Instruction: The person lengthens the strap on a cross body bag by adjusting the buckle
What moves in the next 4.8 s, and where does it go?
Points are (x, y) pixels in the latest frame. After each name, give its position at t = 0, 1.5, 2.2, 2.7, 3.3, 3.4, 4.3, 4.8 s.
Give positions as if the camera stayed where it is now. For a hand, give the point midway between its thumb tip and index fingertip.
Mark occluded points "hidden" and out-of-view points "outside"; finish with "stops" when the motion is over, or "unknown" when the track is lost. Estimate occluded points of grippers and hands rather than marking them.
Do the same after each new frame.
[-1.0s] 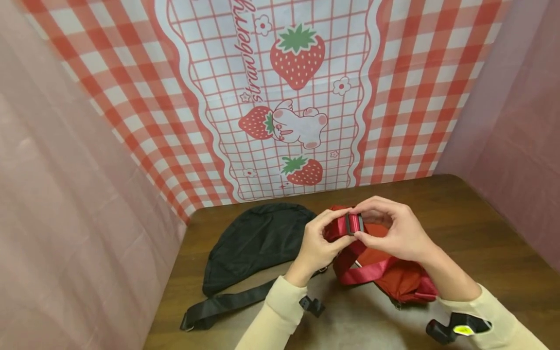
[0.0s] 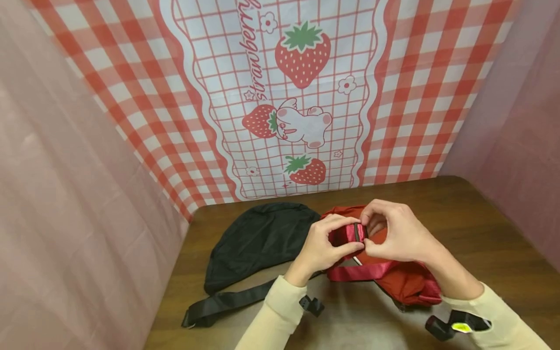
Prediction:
left hand: (365, 232) (362, 229) (358, 226) (357, 222) (348, 216) stops
right hand: (370, 231) (370, 229) (367, 216) (363, 210) (350, 220) (349, 220) (351, 227) (351, 229)

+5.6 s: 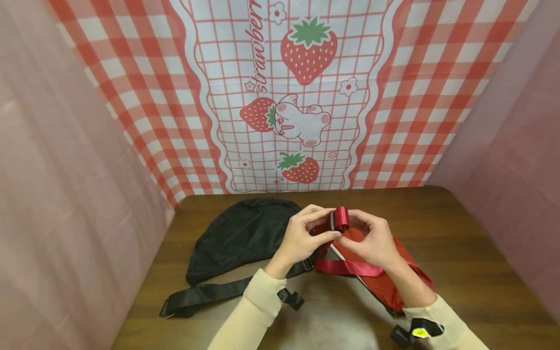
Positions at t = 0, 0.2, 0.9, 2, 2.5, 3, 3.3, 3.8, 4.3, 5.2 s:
red cross body bag: (373, 265) (373, 265) (380, 264) (377, 261) (380, 262) (385, 262) stops
right hand: (341, 225) (341, 225) (342, 230) (342, 216) (343, 211) (336, 223) (337, 227) (336, 227) (341, 229) (358, 222)

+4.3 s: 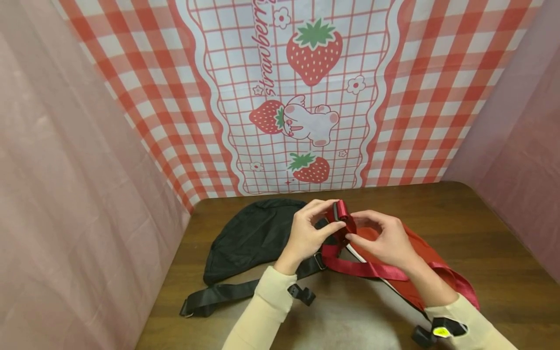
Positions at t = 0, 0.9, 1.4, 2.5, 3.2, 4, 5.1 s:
red cross body bag: (401, 260) (401, 262) (407, 262) (407, 259) (414, 248) (420, 249) (420, 249)
left hand: (346, 211) (361, 216) (357, 225) (341, 218) (321, 219) (297, 257) (305, 259)
right hand: (352, 227) (369, 220) (401, 214) (410, 248) (421, 246) (339, 251) (323, 252)

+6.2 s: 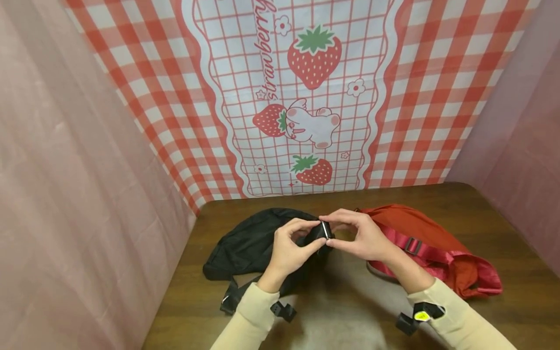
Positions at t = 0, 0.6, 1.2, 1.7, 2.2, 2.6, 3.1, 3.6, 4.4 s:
left hand: (327, 231) (329, 233) (331, 233) (330, 234) (329, 229) (327, 229) (328, 228) (324, 225) (318, 223)
right hand: (328, 231) (330, 234) (332, 235) (330, 234) (329, 227) (327, 225) (329, 220) (331, 212) (319, 231)

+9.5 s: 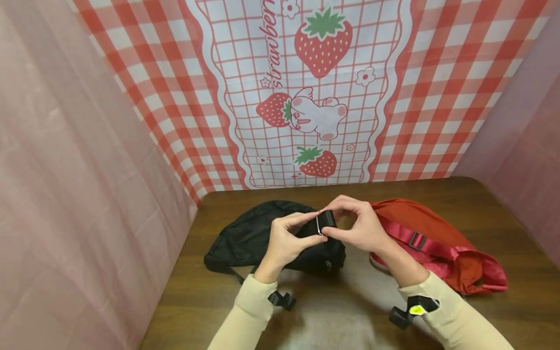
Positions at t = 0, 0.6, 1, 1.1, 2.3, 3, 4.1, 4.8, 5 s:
left hand: (326, 224) (328, 226) (326, 225) (326, 224) (317, 216) (319, 216) (323, 218) (314, 212) (319, 217)

